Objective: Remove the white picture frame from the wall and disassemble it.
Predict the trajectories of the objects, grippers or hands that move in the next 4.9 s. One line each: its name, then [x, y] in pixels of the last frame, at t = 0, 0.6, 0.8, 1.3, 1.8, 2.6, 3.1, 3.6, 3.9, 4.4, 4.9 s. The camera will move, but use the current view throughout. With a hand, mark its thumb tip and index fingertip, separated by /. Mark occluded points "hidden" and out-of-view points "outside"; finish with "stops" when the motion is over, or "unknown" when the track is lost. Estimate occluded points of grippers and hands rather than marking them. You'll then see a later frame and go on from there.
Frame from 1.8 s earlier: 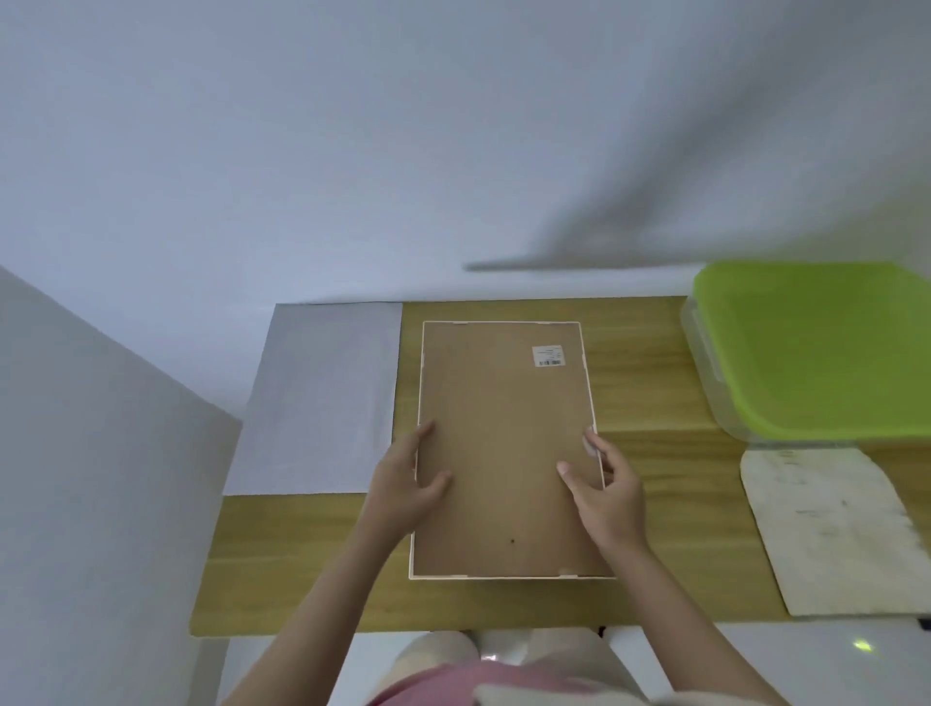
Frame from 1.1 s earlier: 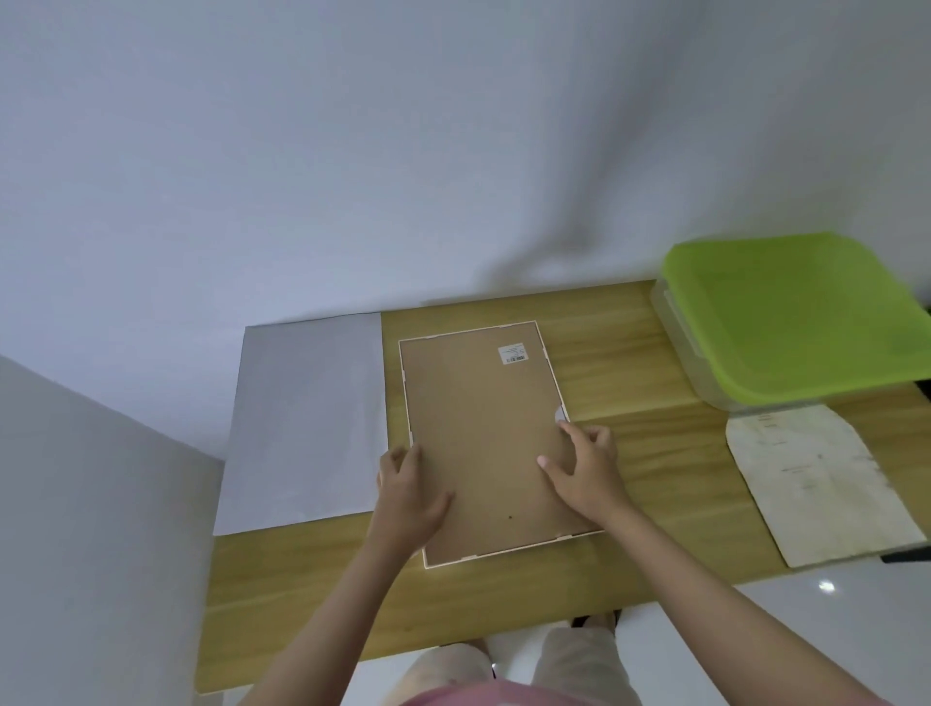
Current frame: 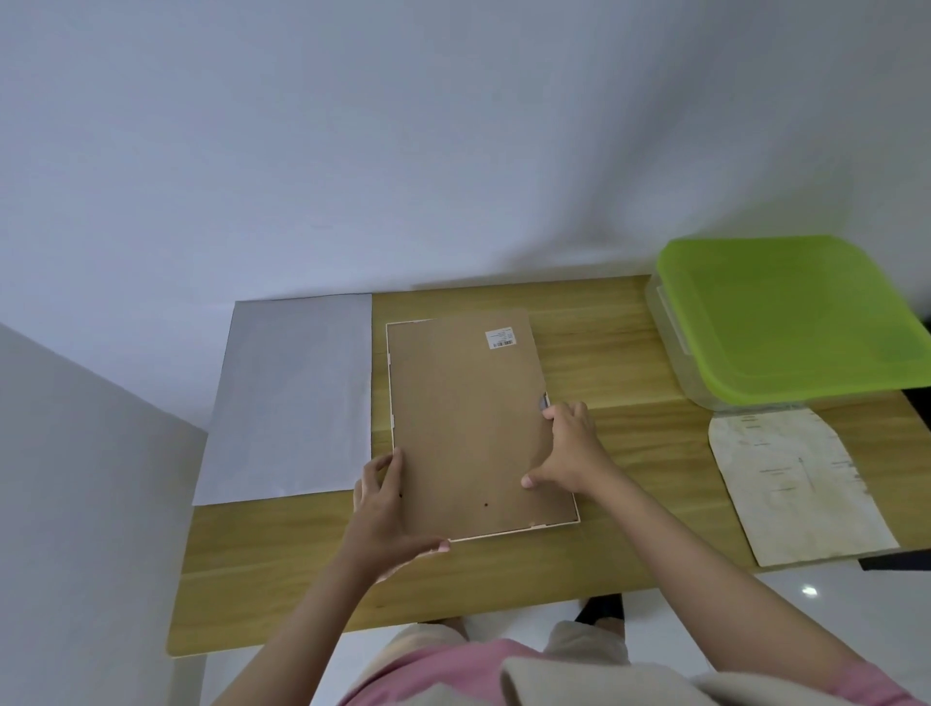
large white picture frame: [471, 425] [472, 419] [473, 419] [473, 417] [455, 395] [452, 387] stops
large brown backing board: [470, 422] [472, 415] [473, 415] [474, 408] [452, 374] [557, 379] [610, 377] stops
car picture print: hidden hidden hidden hidden hidden [420, 388] [420, 388] [420, 388] [420, 388] [452, 396] [460, 402]
left hand: [456, 547]/[399, 445] [458, 549]/[397, 441] [458, 549]/[398, 442] [455, 547]/[400, 441] [427, 503]/[373, 404] [554, 496]/[495, 400] [595, 482]/[560, 431] [589, 478]/[563, 438] [542, 448]/[527, 421] [421, 445]/[386, 397] [420, 457]/[384, 399]
right hand: [515, 482]/[544, 410] [526, 480]/[552, 417] [527, 481]/[553, 417] [530, 481]/[554, 417] [502, 450]/[527, 388] [625, 431]/[647, 379] [666, 446]/[674, 407] [661, 459]/[666, 410] [624, 426]/[626, 392] [495, 353]/[514, 317] [474, 340]/[500, 299]

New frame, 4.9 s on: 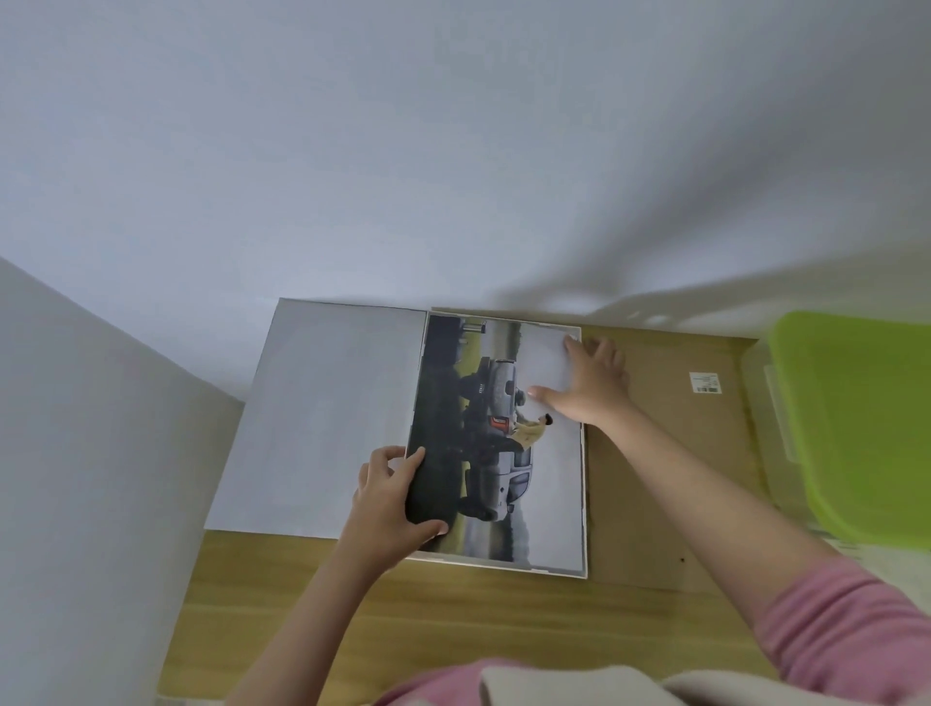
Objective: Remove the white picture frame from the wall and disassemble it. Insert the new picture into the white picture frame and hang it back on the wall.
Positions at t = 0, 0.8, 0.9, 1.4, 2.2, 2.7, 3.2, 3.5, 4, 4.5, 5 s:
car picture print: [498, 438] [498, 421] [499, 411] [524, 419] [707, 537] [794, 587] [777, 557] [768, 547] [754, 543] [830, 547] [830, 547]
left hand: [448, 520]/[419, 443] [449, 518]/[418, 445] [448, 509]/[414, 442] [443, 524]/[447, 454] [712, 621]/[706, 601] [829, 608]/[833, 581] [868, 701]/[815, 593] [849, 692]/[822, 585] [847, 679]/[828, 582] [722, 635]/[713, 560] [324, 544]/[303, 493]
right hand: [529, 389]/[566, 342] [583, 437]/[591, 389] [587, 429]/[594, 379] [644, 465]/[676, 412] outside outside outside outside outside [918, 632]/outside [514, 497]/[524, 464]

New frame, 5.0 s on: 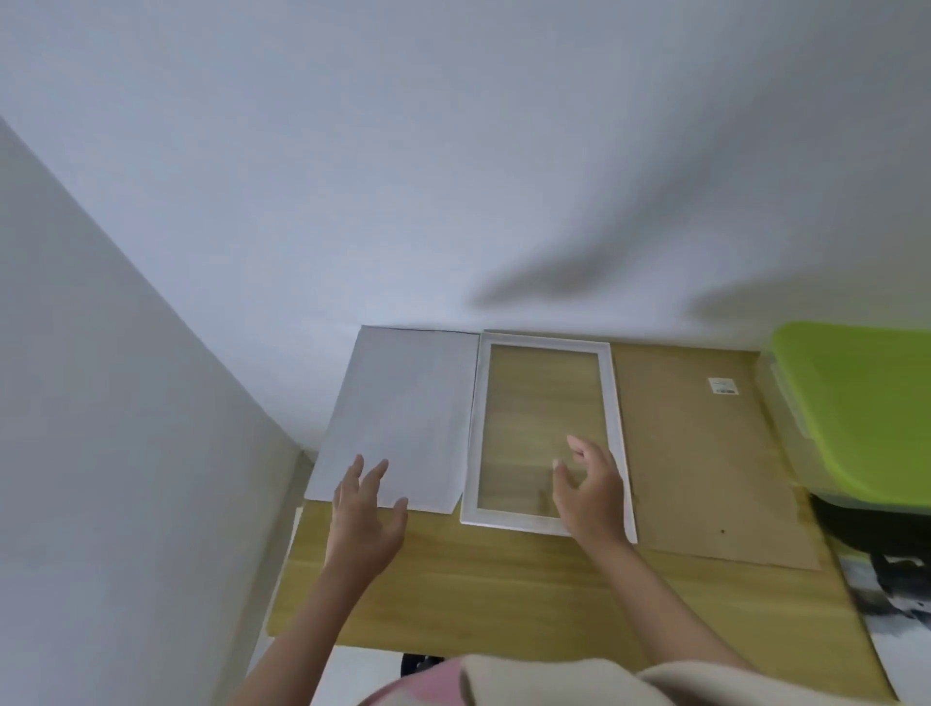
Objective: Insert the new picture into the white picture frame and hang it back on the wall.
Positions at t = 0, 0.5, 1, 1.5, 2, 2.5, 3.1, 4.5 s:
white Document Frame A4 sheet: [403, 416] [405, 425] [406, 432] [398, 414] [466, 408] [535, 442] [529, 445] [483, 431]
left hand: [403, 501]/[385, 460] [349, 466]/[321, 426] [350, 474]/[325, 436] [315, 447]/[316, 426] [379, 447]/[376, 423] [476, 469]/[469, 446] [481, 478]/[469, 450] [685, 502]/[649, 470]
right hand: [560, 464]/[567, 438] [436, 367]/[460, 342] [429, 372]/[455, 354] [423, 332]/[436, 300] [498, 333]/[519, 315] [578, 390]/[592, 358] [582, 397]/[592, 367] [756, 509]/[783, 483]

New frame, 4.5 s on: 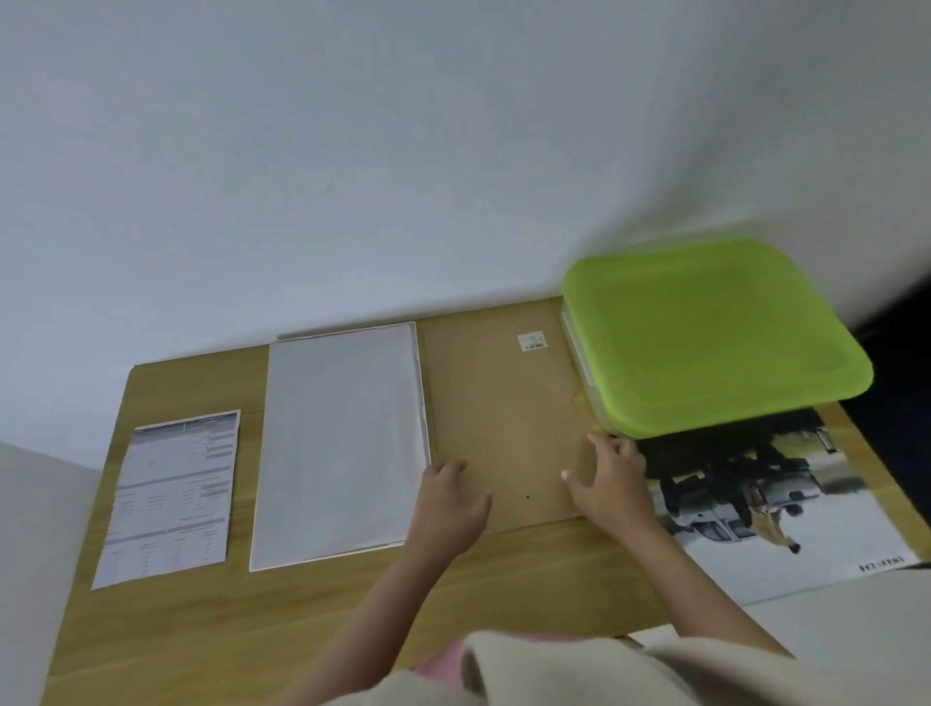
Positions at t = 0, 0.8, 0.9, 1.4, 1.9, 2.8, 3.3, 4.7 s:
large brown backing board: [502, 415] [509, 421] [502, 422] [395, 444] [354, 441] [352, 440] [350, 438] [343, 441]
left hand: [489, 485]/[461, 456] [458, 477]/[438, 439] [449, 482]/[427, 441] [329, 515]/[307, 468] [281, 503]/[267, 466] [281, 505]/[267, 469] [283, 507]/[269, 465] [247, 539]/[241, 477]
right hand: [565, 468]/[593, 432] [556, 463]/[597, 433] [548, 466]/[591, 432] [435, 485]/[483, 435] [382, 481]/[431, 431] [384, 479]/[428, 434] [382, 485]/[418, 425] [389, 487]/[423, 440]

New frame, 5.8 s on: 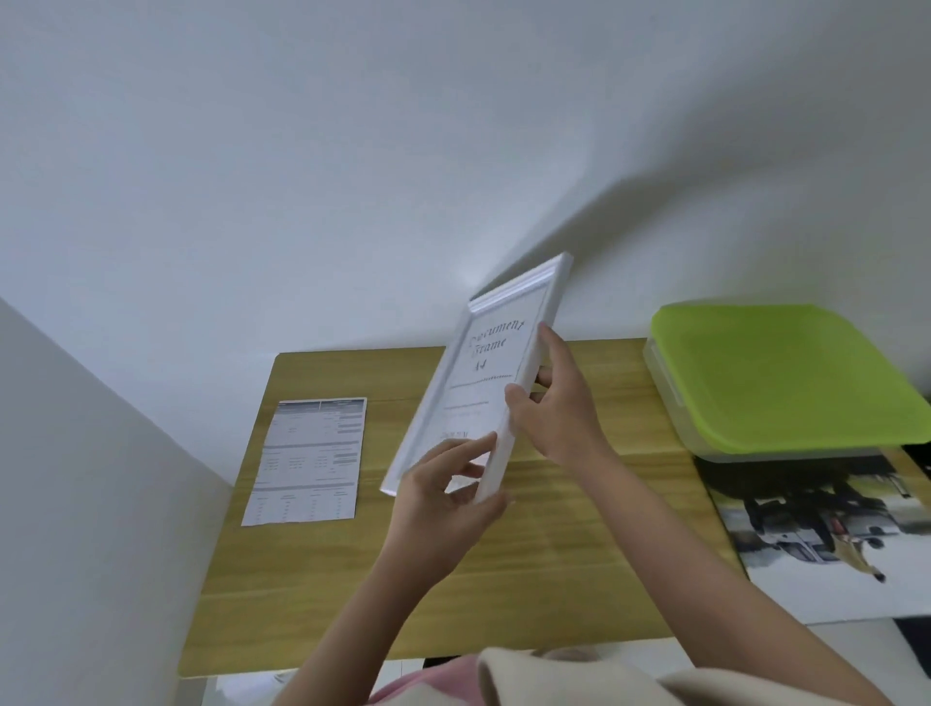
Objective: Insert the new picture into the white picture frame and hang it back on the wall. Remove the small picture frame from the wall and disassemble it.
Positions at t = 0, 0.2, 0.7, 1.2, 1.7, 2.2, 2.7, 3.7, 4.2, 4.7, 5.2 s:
large white picture frame: [477, 378] [477, 392] [508, 319] [616, 59] outside outside outside outside stops
white Document Frame A4 sheet: [474, 383] [474, 392] [507, 317] [620, 50] outside outside outside outside stops
small white frame with truck picture: hidden hidden hidden outside outside outside outside outside outside outside [769, 84]
left hand: [511, 497]/[506, 439] [456, 448]/[444, 416] [413, 384]/[406, 330] [508, 147]/[481, 48] outside [512, 28]/outside [513, 71]/outside outside outside outside [614, 254]/[603, 172]
right hand: [509, 386]/[535, 322] [556, 395]/[562, 348] [612, 335]/[620, 285] [743, 78]/outside outside outside [718, 5]/outside outside outside outside [822, 126]/[829, 86]

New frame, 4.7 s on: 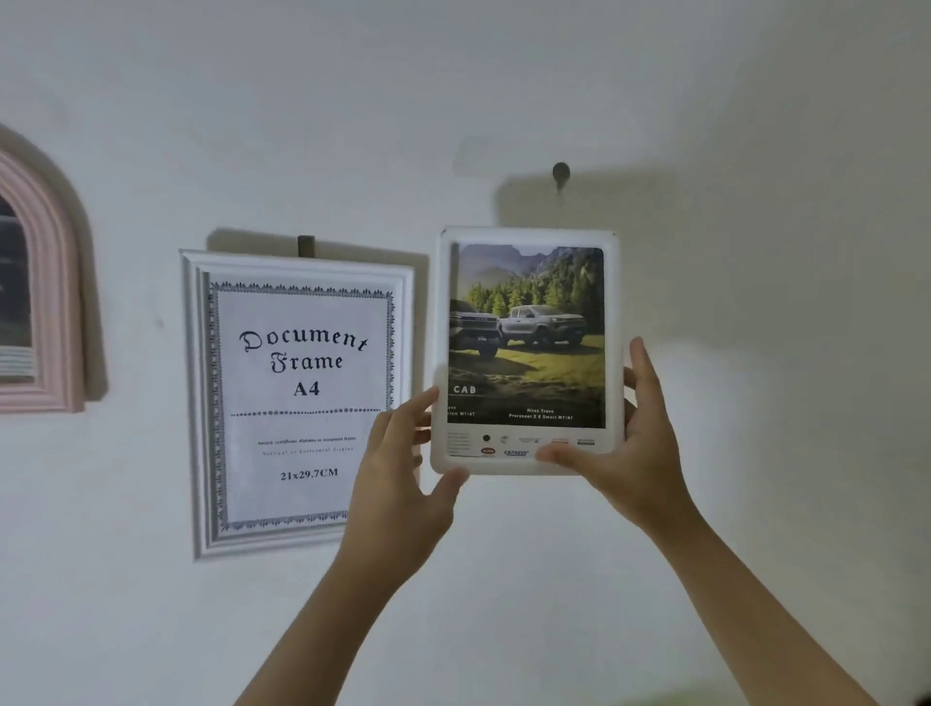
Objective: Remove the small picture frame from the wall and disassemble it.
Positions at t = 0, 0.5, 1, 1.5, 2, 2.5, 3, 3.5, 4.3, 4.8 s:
small white frame with truck picture: [527, 351] [297, 678] outside outside outside outside outside outside outside outside
left hand: [463, 470]/[441, 390] outside outside outside outside outside outside outside outside outside
right hand: [538, 450]/[618, 338] [435, 655]/[432, 613] outside outside outside outside outside outside outside outside

